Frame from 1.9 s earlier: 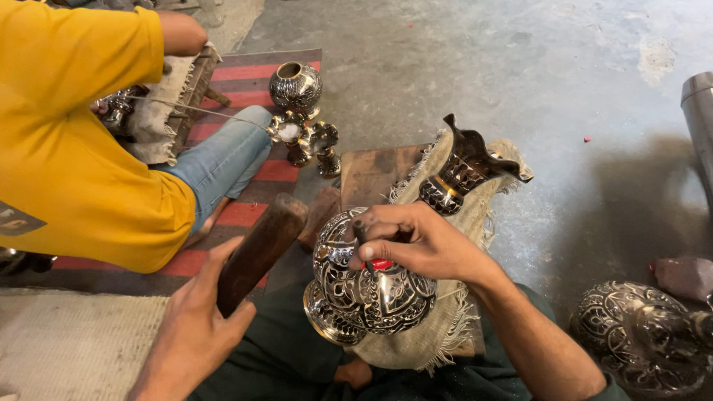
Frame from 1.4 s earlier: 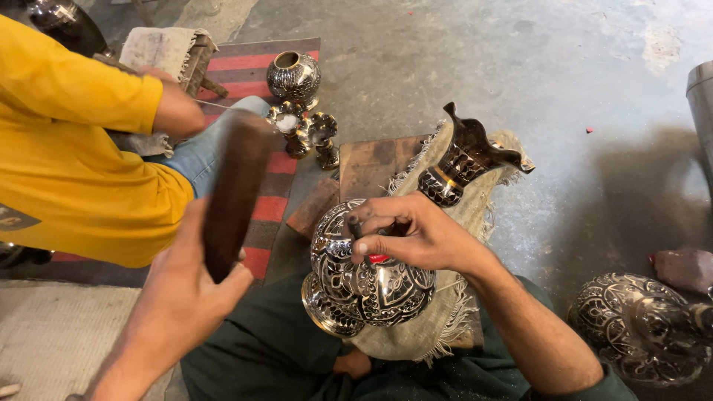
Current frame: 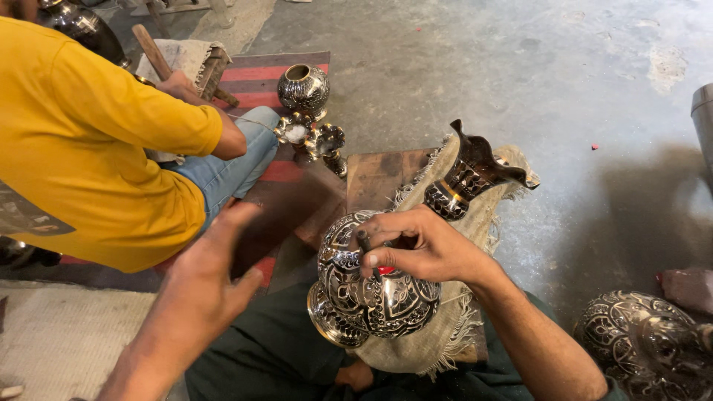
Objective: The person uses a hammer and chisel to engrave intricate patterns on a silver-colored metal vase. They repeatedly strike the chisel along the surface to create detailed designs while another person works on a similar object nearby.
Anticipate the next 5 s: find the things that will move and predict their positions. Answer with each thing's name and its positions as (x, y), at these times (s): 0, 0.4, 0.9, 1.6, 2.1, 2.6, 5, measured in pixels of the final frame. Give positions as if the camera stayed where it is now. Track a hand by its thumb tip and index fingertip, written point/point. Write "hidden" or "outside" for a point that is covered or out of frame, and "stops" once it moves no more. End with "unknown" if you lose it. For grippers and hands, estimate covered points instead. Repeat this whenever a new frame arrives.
dark wooden mallet stick: (276, 217) (280, 218) (282, 236) (280, 234) (230, 288) hidden outside
small metal chisel: (368, 250) (367, 248) (367, 242) (357, 246) (418, 216) (451, 239) (351, 321)
left hand: (252, 272)/(263, 215) (248, 266)/(259, 212) (245, 268)/(258, 213) (241, 271)/(247, 206) (225, 326)/(212, 275) (272, 372)/(281, 362) outside
right hand: (371, 260)/(355, 243) (371, 260)/(355, 246) (368, 253)/(364, 257) (361, 260)/(352, 256) (420, 228)/(425, 235) (432, 226)/(450, 239) (356, 339)/(348, 322)

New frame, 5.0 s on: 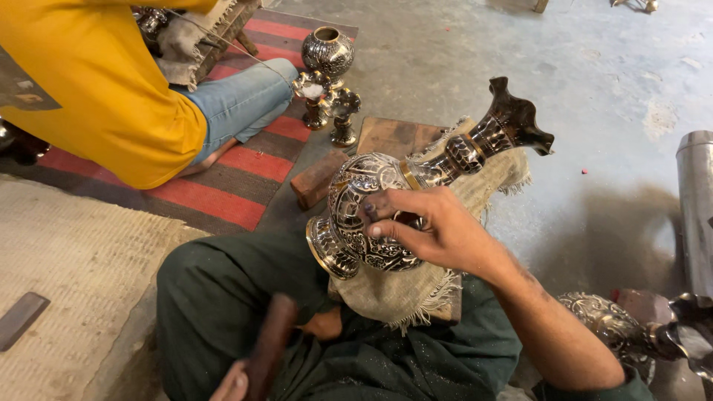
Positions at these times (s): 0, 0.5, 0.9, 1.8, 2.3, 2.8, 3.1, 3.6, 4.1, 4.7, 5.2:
dark wooden mallet stick: (270, 348) (277, 286) (297, 243) (299, 235) (299, 233) (296, 224) (295, 210) (287, 214) (254, 225) (292, 211) (296, 211)
left hand: (263, 381)/(248, 355) (280, 326)/(251, 268) (261, 284)/(264, 218) (256, 257)/(267, 205) (254, 248)/(270, 195) (257, 249)/(269, 187) (259, 241)/(267, 179) (257, 234)/(260, 173) (268, 270)/(237, 213) (262, 256)/(256, 188) (264, 243)/(267, 182)
right hand: (375, 231)/(370, 216) (377, 239)/(367, 217) (378, 240)/(368, 224) (377, 240)/(369, 226) (380, 237)/(374, 229) (381, 236)/(375, 230) (382, 233)/(375, 228) (375, 228)/(364, 212) (373, 222)/(360, 202) (377, 223)/(366, 208) (378, 225)/(367, 205)

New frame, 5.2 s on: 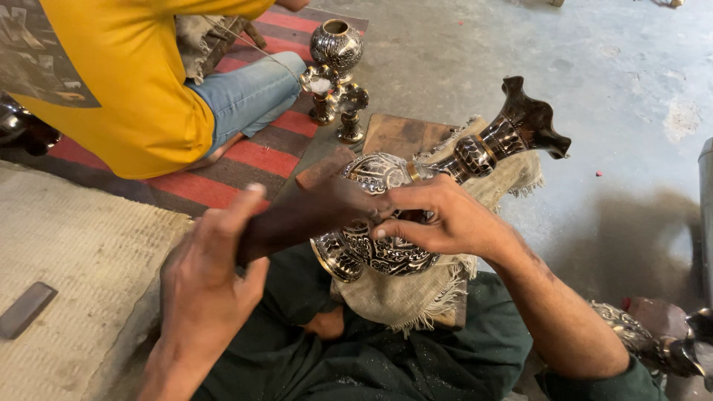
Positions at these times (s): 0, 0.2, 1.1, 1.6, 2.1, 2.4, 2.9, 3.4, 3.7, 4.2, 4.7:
dark wooden mallet stick: (294, 221) (296, 224) (300, 213) (290, 208) (276, 204) (287, 199) (301, 182) (299, 195) (298, 184) (304, 189) (298, 167)
small metal chisel: (375, 218) (377, 222) hidden hidden (378, 198) (378, 200) (378, 202) (380, 206) (379, 201) (382, 203) (388, 192)
left hand: (261, 253)/(262, 192) (260, 255)/(264, 194) (261, 237)/(270, 178) (254, 234)/(258, 165) (258, 253)/(247, 184) (267, 248)/(259, 177) (273, 233)/(273, 161) (267, 223)/(271, 160) (270, 223)/(275, 160) (267, 215)/(275, 149) (268, 210)/(267, 138)
right hand: (380, 237)/(369, 215) (382, 240)/(371, 217) (384, 228)/(374, 218) (377, 226)/(376, 215) (381, 214)/(371, 208) (382, 218)/(370, 192) (381, 222)/(374, 208) (384, 221)/(378, 207) (386, 221)/(381, 211) (385, 217)/(376, 208) (388, 206)/(383, 196)

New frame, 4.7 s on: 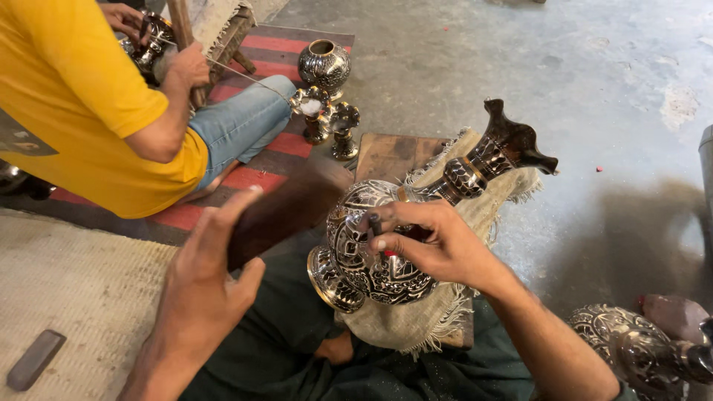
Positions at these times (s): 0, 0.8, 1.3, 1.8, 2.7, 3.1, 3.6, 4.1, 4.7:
dark wooden mallet stick: (284, 214) (267, 239) (281, 221) (287, 222) (292, 210) (294, 205) (295, 205) (268, 175) (269, 196)
small metal chisel: (377, 229) (372, 221) (374, 225) (376, 230) (375, 224) (375, 223) (376, 219) (383, 214) (389, 201)
left hand: (257, 258)/(250, 191) (262, 283)/(245, 222) (258, 271)/(250, 201) (254, 256)/(266, 187) (258, 244)/(269, 185) (261, 239)/(270, 179) (263, 233)/(273, 172) (266, 225)/(266, 156) (258, 242)/(251, 177)
right hand: (377, 244)/(371, 233) (378, 239)/(368, 224) (374, 245)/(366, 229) (376, 246)/(372, 233) (378, 243)/(371, 227) (380, 241)/(373, 232) (380, 238)/(373, 236) (382, 225)/(372, 218) (389, 213)/(374, 202)

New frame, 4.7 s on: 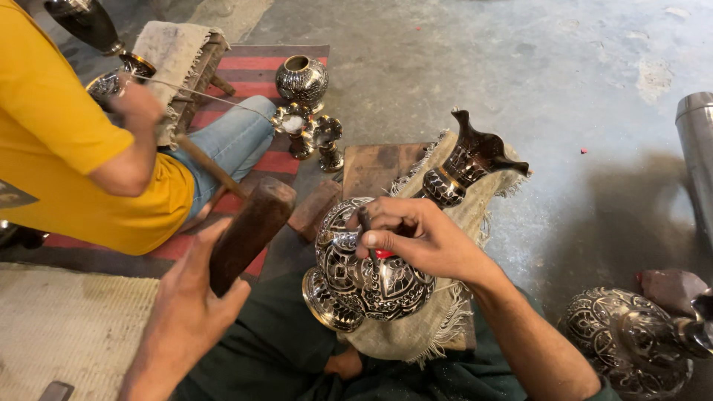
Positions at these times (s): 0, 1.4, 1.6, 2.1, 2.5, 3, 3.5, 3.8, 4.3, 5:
dark wooden mallet stick: (250, 235) (273, 222) (274, 222) (279, 232) (283, 228) (277, 218) (276, 220) (267, 220) (270, 208) (295, 208)
left hand: (245, 281)/(229, 220) (243, 267)/(250, 202) (243, 267)/(250, 204) (244, 263)/(253, 203) (248, 261)/(256, 200) (239, 253)/(253, 192) (243, 250)/(254, 181) (235, 256)/(247, 195) (257, 258)/(244, 192) (252, 242)/(269, 180)
right hand: (366, 240)/(352, 229) (363, 253)/(354, 235) (362, 254)/(354, 240) (365, 254)/(362, 246) (364, 252)/(360, 249) (365, 250)/(356, 242) (363, 242)/(358, 240) (364, 235)/(359, 238) (367, 236)/(367, 234) (367, 237)/(358, 226)

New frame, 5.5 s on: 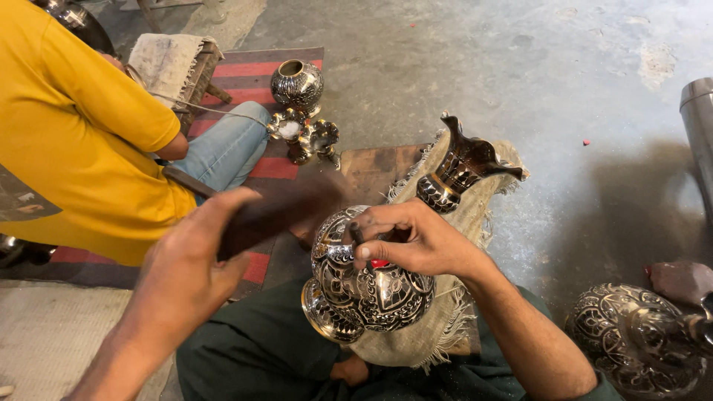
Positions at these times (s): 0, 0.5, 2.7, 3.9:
small metal chisel: (359, 238) (357, 238) (431, 219) (526, 265)
left hand: (242, 259)/(252, 199) (241, 257)/(252, 196) (287, 399)/(290, 373) (310, 280)/(324, 281)
right hand: (360, 255)/(344, 236) (360, 253)/(347, 239) (401, 216)/(425, 223) (506, 248)/(510, 274)

